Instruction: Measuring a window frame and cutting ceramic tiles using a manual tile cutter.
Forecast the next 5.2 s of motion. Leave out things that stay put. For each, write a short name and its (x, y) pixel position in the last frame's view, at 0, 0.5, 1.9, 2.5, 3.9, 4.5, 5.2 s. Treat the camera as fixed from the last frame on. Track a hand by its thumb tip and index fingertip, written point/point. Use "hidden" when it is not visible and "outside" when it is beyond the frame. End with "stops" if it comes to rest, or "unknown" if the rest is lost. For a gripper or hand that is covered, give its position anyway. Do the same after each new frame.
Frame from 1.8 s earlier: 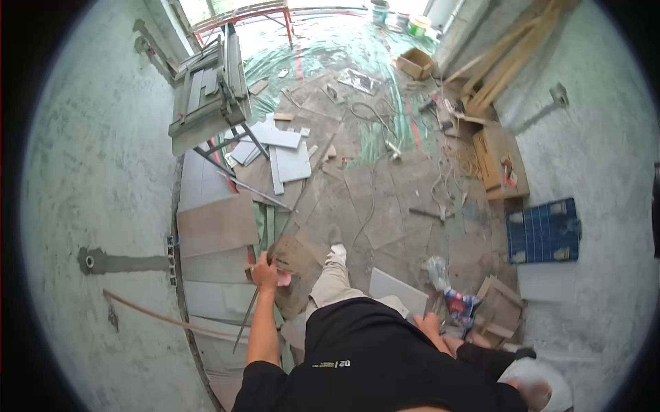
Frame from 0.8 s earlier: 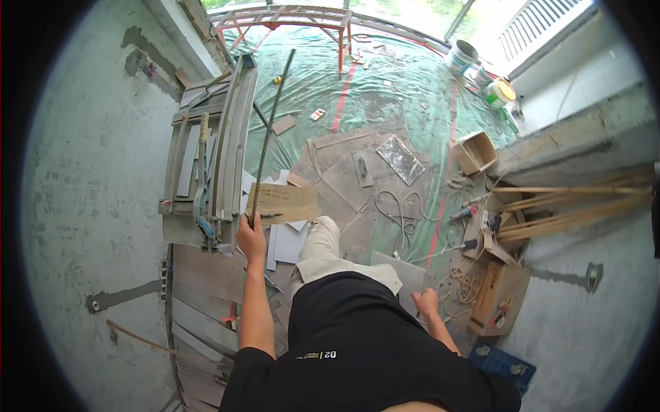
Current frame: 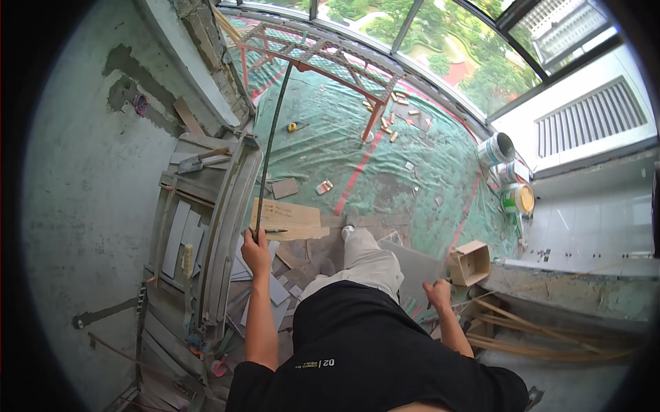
long light grey ceramic tile: (411, 271) (393, 168) (356, 52) (332, 103) (331, 69) stops
long thin metal strip: (265, 170) (260, 126) (262, 63) (268, 47) (246, 36) (250, 78) (275, 53)
cardboard piece with handwritten notes: (289, 220) (281, 164) (294, 80) (327, 67) (281, 23) (278, 51) (286, 43)
black marker pen: (274, 231) (274, 178) (286, 87) (315, 70) (334, 41) (338, 62) (333, 64)
left hand: (261, 228)/(257, 232) (263, 178)/(260, 185) (277, 85)/(274, 94) (302, 61)/(295, 66) (259, 25)/(261, 31) (254, 58)/(251, 65) (279, 43)/(275, 42)
right hand: (425, 283)/(433, 287) (418, 143)/(426, 149) (396, 21)/(393, 28) (395, 99)/(394, 108) (338, 43)/(339, 42) (341, 62)/(344, 62) (336, 64)/(339, 65)

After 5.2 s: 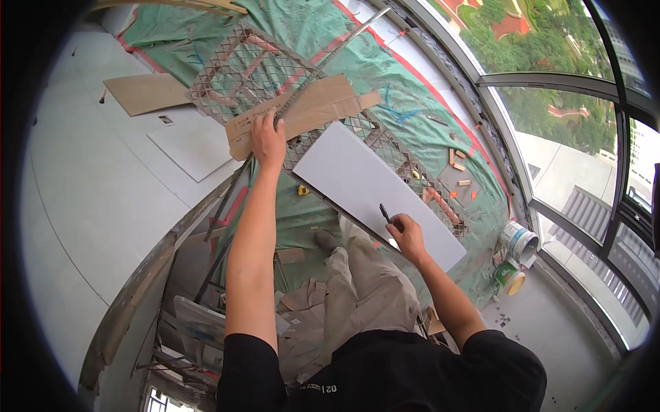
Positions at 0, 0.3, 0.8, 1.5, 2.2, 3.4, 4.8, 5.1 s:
black marker pen: (387, 216) (405, 186) (405, 155) hidden hidden hidden hidden hidden
tile cutter's metal guide bar with red clamps: hidden hidden hidden (203, 356) (203, 356) (200, 346) (226, 349) (226, 353)
left hand: (283, 118)/(274, 108) (276, 158)/(267, 148) (301, 265)/(297, 263) (330, 306)/(324, 301) (339, 356)/(340, 350) (201, 361)/(193, 362) (221, 372)/(216, 369) (225, 368)/(216, 366)
right hand: (390, 225)/(395, 222) (406, 196)/(411, 192) (408, 165)/(412, 160) (360, 196)/(362, 187) (304, 362)/(303, 356) (201, 334)/(194, 332) (232, 346)/(223, 345) (233, 345)/(222, 345)

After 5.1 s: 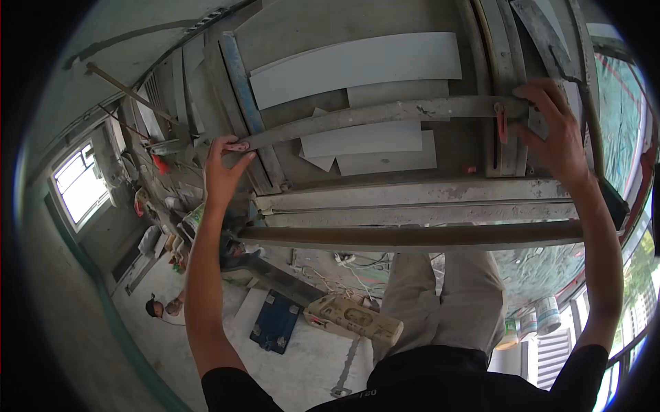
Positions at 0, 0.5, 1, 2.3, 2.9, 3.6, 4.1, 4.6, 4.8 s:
tile cutter's metal guide bar with red clamps: (371, 114) (367, 124) (379, 121) (384, 127) (358, 139) (339, 134) (337, 127) stops
left hand: (248, 157)/(232, 135) (238, 170)/(230, 157) (237, 176)/(231, 163) (232, 177)/(227, 162) (229, 289)/(225, 287) (288, 182)/(261, 173) (334, 199)/(316, 179) (335, 197)/(320, 173) (332, 197)/(321, 174)
right hand: (523, 124)/(520, 92) (514, 126)/(512, 98) (502, 137)/(499, 97) (515, 147)/(517, 116) (528, 118)/(521, 94) (260, 172)/(246, 158) (263, 169)/(249, 158) stops

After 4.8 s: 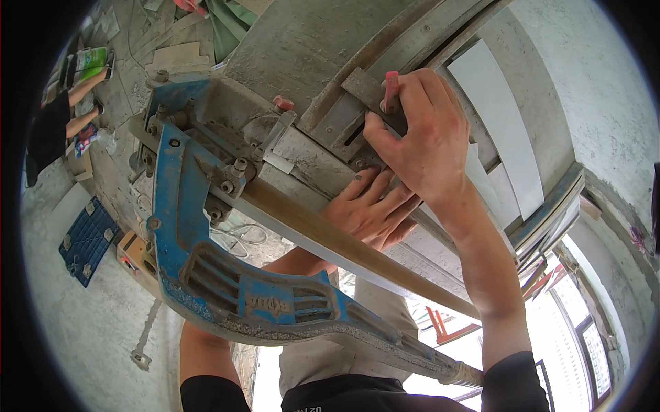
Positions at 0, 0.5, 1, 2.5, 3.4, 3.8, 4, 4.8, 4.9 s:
tile cutter's metal guide bar with red clamps: (456, 170) (461, 169) (463, 169) (461, 170) (464, 170) (447, 172) (445, 168) (457, 187) (462, 192)
left hand: (410, 224)/(417, 192) (408, 223)/(415, 192) (413, 222)/(417, 188) (408, 214)/(411, 185) (410, 213)/(413, 184) (409, 209)/(416, 171) (408, 210)/(415, 173) (440, 233)/(464, 204) (455, 243)/(480, 219)
right hand: (384, 116)/(398, 100) (383, 111)/(397, 93) (383, 115)/(397, 92) (382, 116)/(396, 101) (390, 115)/(403, 103) (381, 87)/(405, 95) (381, 67)/(405, 98) (554, 261)/(554, 253) (539, 270)/(542, 262)

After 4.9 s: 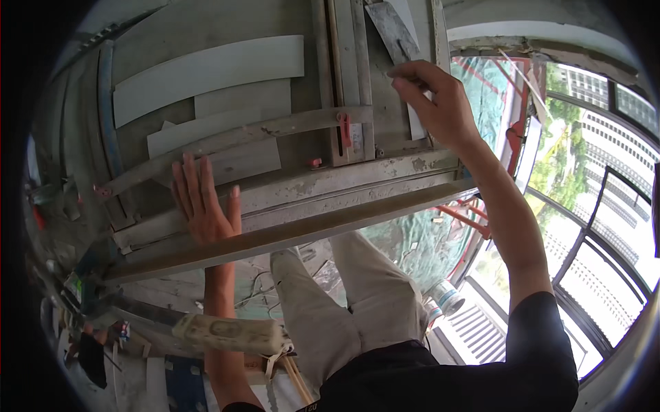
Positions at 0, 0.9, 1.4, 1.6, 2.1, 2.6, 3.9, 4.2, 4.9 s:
tile cutter's metal guide bar with red clamps: (229, 139) (247, 135) (241, 134) (239, 138) (245, 137) (234, 140) (210, 139) stops
right hand: (394, 86)/(392, 75) (367, 126)/(366, 104) (366, 125)/(366, 104) (367, 126)/(365, 103) (367, 124)/(363, 103) (358, 135)/(358, 105) (395, 146)/(408, 130) (384, 225)/(402, 201) (443, 267)/(443, 263)

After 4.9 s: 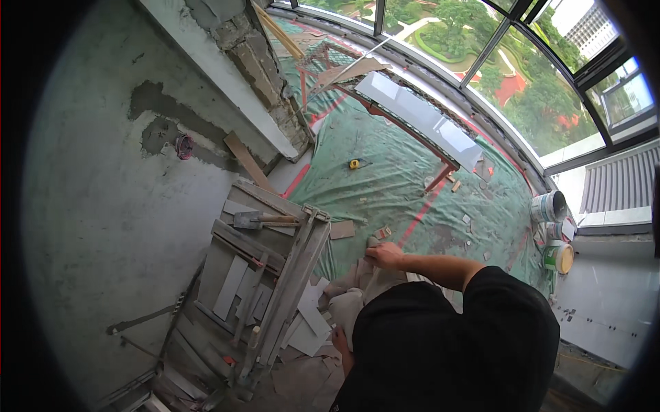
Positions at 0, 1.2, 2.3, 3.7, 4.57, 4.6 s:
long light grey ceramic tile: (423, 116) (420, 117) (425, 102) (410, 121) (420, 104) (420, 104)
long thin metal strip: (349, 68) (349, 68) (349, 68) (330, 91) (383, 155) (383, 158)
left hand: (335, 323)/(334, 324) (385, 185)/(381, 188) (371, 95)/(359, 91) (331, 93)/(327, 92) (383, 203)/(378, 209) (383, 211)/(378, 217)
right hand: (368, 259)/(371, 256) (467, 178)/(468, 184) (472, 180)/(472, 186) (477, 180)/(471, 192) (404, 160)/(401, 164) (399, 163)/(397, 168)

